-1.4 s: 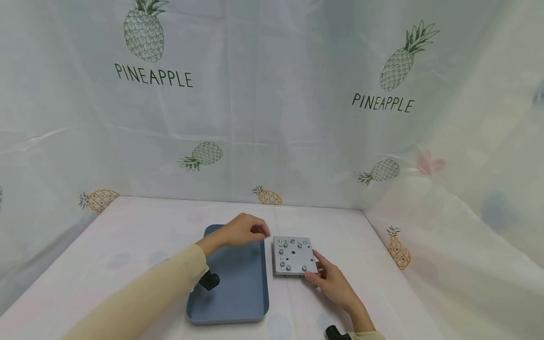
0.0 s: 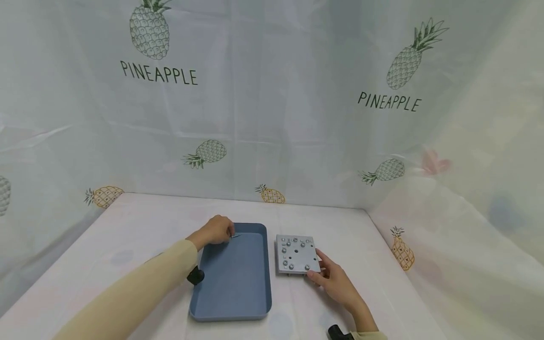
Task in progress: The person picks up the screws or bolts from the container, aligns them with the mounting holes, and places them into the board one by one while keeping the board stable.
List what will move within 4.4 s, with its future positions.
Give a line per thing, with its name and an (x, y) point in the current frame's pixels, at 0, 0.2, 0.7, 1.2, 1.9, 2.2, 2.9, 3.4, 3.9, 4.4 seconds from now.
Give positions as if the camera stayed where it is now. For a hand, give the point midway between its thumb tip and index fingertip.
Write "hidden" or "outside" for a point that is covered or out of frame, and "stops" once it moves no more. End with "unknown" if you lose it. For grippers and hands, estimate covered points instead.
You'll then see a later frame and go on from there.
small silver screw: (235, 236) (236, 237) (237, 236) (236, 237) (246, 228) (256, 228) (283, 239) (288, 248) (292, 254) (292, 254)
left hand: (229, 241) (230, 243) (231, 238) (233, 234) (245, 228) (257, 229) (286, 241) (292, 249) (295, 256) (295, 256)

